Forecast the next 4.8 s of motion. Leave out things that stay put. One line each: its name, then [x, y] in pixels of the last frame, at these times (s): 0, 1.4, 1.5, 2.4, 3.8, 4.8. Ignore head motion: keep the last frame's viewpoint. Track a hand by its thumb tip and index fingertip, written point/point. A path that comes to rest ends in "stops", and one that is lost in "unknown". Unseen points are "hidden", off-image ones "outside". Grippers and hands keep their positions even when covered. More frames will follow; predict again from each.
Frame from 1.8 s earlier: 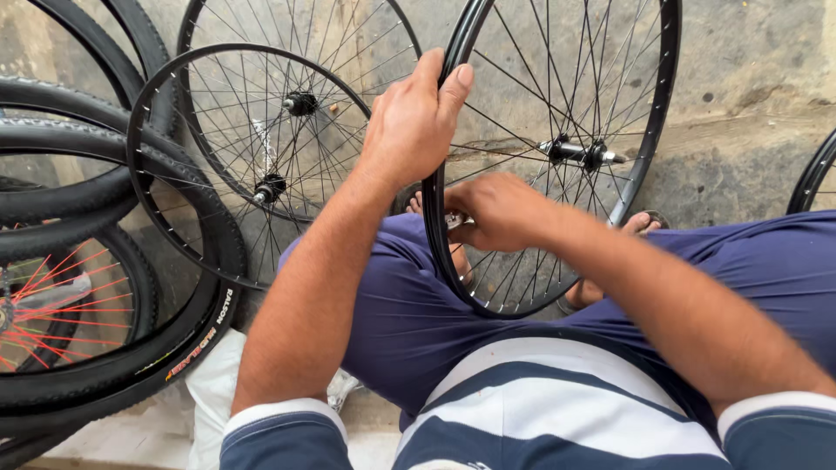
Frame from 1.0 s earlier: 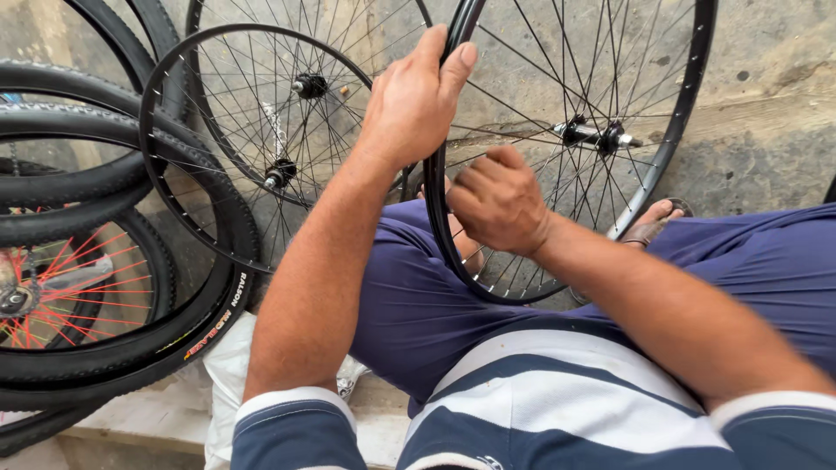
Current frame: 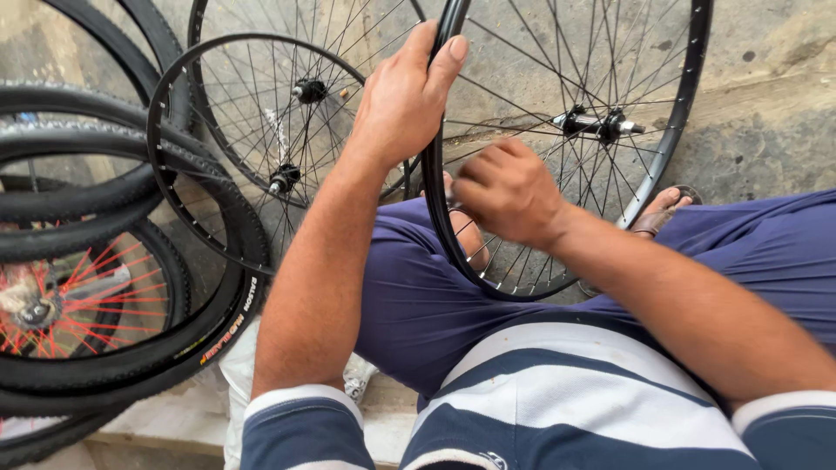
small round metal spoke wrench: [452, 198] [470, 191] [465, 192] [463, 221] [466, 191] [460, 185]
left hand: [462, 40]/[442, 48] [461, 39]/[447, 39] [463, 39]/[447, 44] [470, 39]/[445, 10] [474, 51]/[442, 77] [466, 47]/[438, 76]
right hand: [456, 191]/[468, 189] [470, 202]/[467, 179] [464, 209]/[448, 173] [468, 233]/[461, 220] [478, 193]/[471, 183] [462, 193]/[452, 175]

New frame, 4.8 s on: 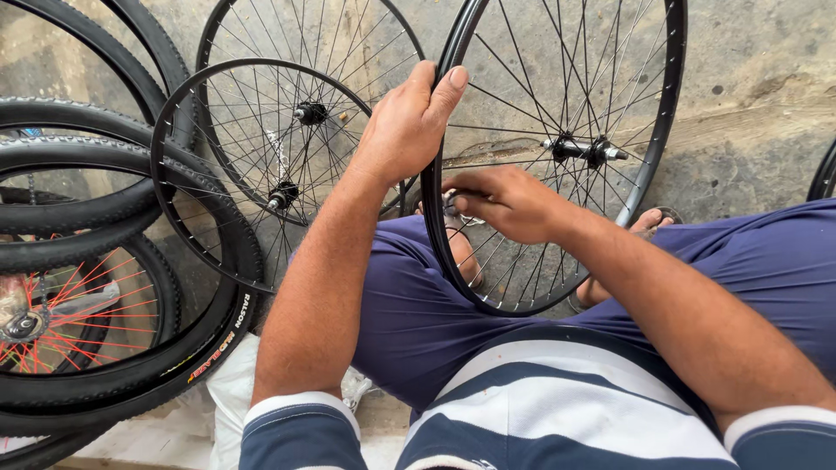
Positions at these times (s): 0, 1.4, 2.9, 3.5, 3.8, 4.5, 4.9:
left hand: [460, 74]/[434, 100] [452, 90]/[422, 105] [468, 59]/[447, 60] [467, 60]/[435, 85] [468, 66]/[438, 92] stops
right hand: [455, 208]/[446, 192] [452, 212]/[450, 191] [433, 204]/[442, 186] [432, 206]/[452, 199] [462, 214]/[447, 177] [444, 209]/[458, 196] [455, 221]/[437, 197]

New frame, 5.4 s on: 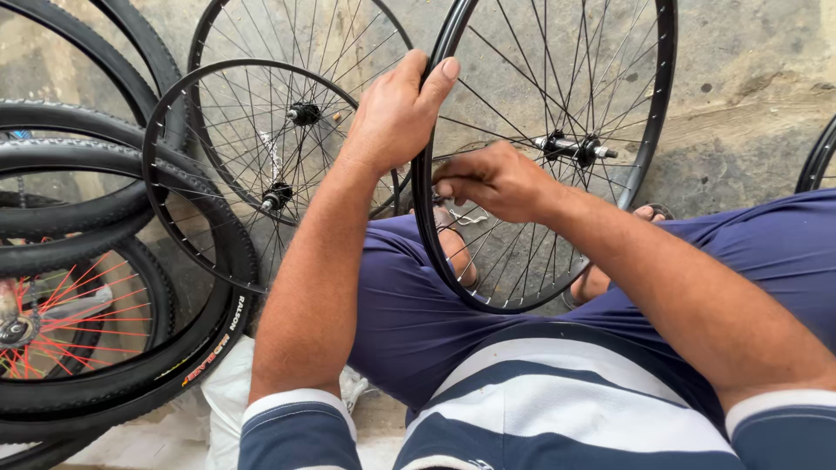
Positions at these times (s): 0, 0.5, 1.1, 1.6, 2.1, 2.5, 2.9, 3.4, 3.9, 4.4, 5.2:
small round metal spoke wrench: [441, 196] [472, 157] [444, 160] [446, 165] [449, 168] [451, 166] [458, 166] [446, 169] [451, 167] [461, 168] [461, 165]
left hand: [453, 63]/[421, 90] [434, 113]/[408, 141] [456, 54]/[428, 74] [451, 60]/[427, 75] [455, 60]/[432, 79] [460, 59]/[431, 87] [456, 56]/[430, 78] [461, 56]/[430, 85] stops
right hand: [443, 192]/[437, 187] [471, 175]/[475, 155] [441, 175]/[446, 148] [443, 162]/[430, 145] [453, 172]/[449, 155] [443, 190]/[443, 159] [454, 177]/[453, 156] [445, 170]/[458, 162] [450, 188]/[442, 154] [447, 180]/[456, 157] [459, 177]/[460, 158]

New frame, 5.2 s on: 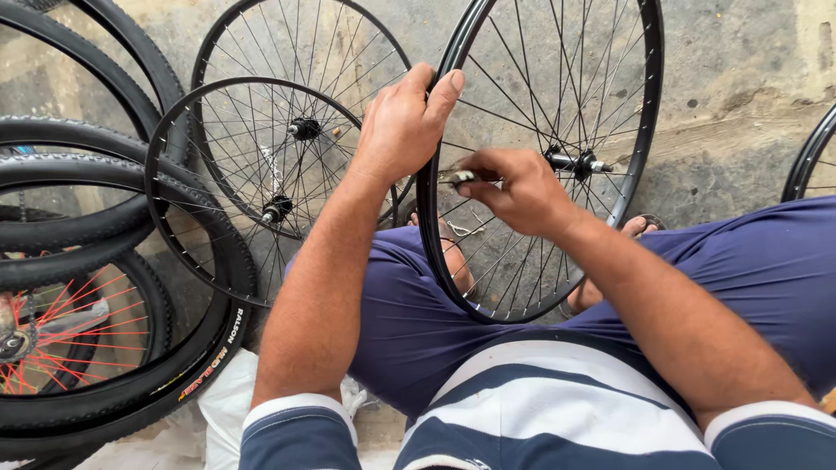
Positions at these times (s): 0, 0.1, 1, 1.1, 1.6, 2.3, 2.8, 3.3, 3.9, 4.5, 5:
small round metal spoke wrench: [458, 178] [449, 182] [447, 244] [450, 238] [441, 182] [445, 185] [450, 190] [445, 194] [443, 189] [449, 199] [448, 195]
left hand: [459, 76]/[428, 102] [459, 76]/[430, 101] [452, 73]/[424, 70] [446, 83]/[421, 91] [450, 83]/[422, 94] [452, 83]/[426, 92] [461, 80]/[430, 112] [456, 81]/[427, 110] [446, 84]/[418, 119] [456, 89]/[429, 120] [458, 86]/[430, 114]
right hand: [457, 190]/[458, 171] [453, 188]/[446, 165] [450, 252]/[448, 241] [455, 245]/[452, 230] [445, 180]/[437, 170] [441, 199]/[436, 172] [454, 197]/[434, 176] [451, 218]/[449, 203] [439, 202]/[444, 179] [454, 212]/[433, 197] [445, 220]/[452, 205]

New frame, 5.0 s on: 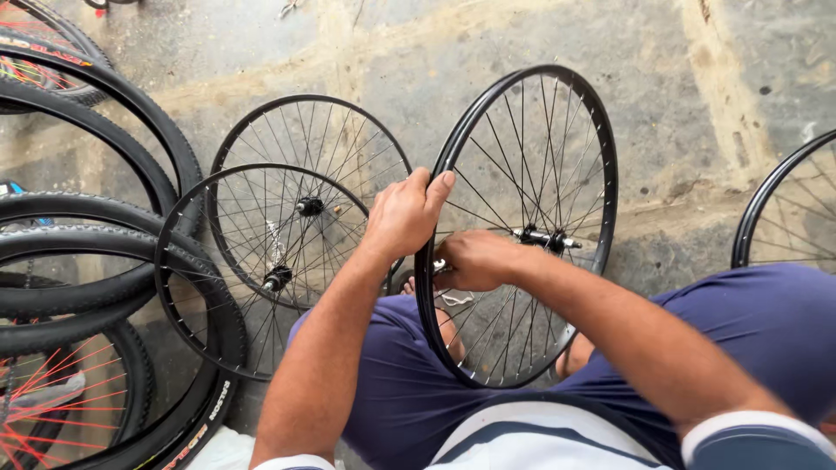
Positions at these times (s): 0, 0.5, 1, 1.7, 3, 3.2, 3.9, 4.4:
small round metal spoke wrench: [440, 265] [441, 265] [446, 295] [442, 260] [446, 257] [441, 264] [442, 265] [447, 260]
left hand: [449, 175]/[425, 196] [445, 178]/[420, 201] [449, 186]/[431, 164] [444, 181]/[418, 208] [447, 182]/[418, 202] [446, 184]/[419, 205] [446, 182]/[418, 202] [438, 182]/[410, 203]
right hand: [439, 287]/[444, 274] [438, 286]/[426, 265] [446, 286]/[440, 281] [438, 278]/[426, 251] [448, 270]/[438, 251] [439, 288]/[435, 254] [441, 287]/[432, 254] [447, 265]/[448, 255]

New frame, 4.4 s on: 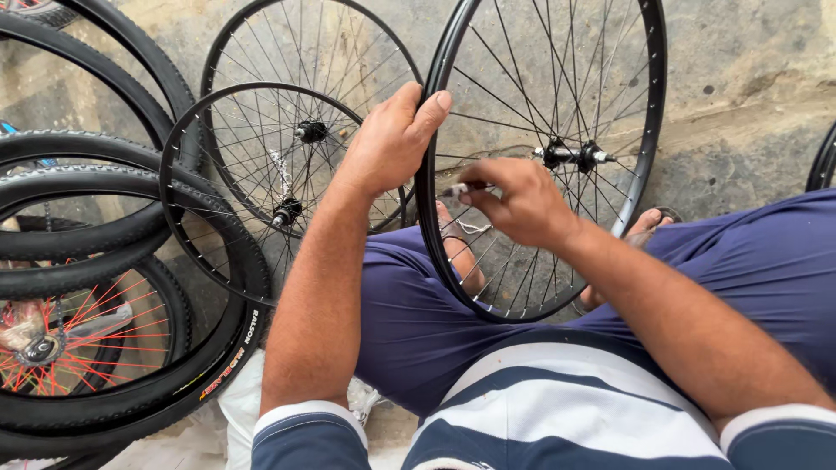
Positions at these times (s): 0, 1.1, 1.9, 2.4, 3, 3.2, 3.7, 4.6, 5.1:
black spoked bicycle wheel: [570, 155] [574, 156] [566, 153] [560, 153] [567, 157] [569, 144] [569, 148] [591, 158] [599, 137]
small round metal spoke wrench: [461, 189] [447, 195] [453, 238] [470, 206] [487, 192] [512, 197] [526, 186] [485, 189] [574, 142]
left hand: [446, 95]/[415, 123] [440, 86]/[424, 123] [437, 97]/[417, 68] [425, 107]/[411, 85] [498, 94]/[475, 108] [531, 59]/[506, 80] [528, 71]/[509, 73] [514, 87]/[482, 107] [556, 137]/[556, 72]
right hand: [460, 196]/[462, 184] [447, 198]/[437, 179] [457, 246]/[456, 237] [473, 221]/[471, 200] [482, 204]/[466, 196] [498, 192]/[503, 184] [521, 195]/[517, 172] [468, 212]/[481, 193] [588, 137]/[575, 125]

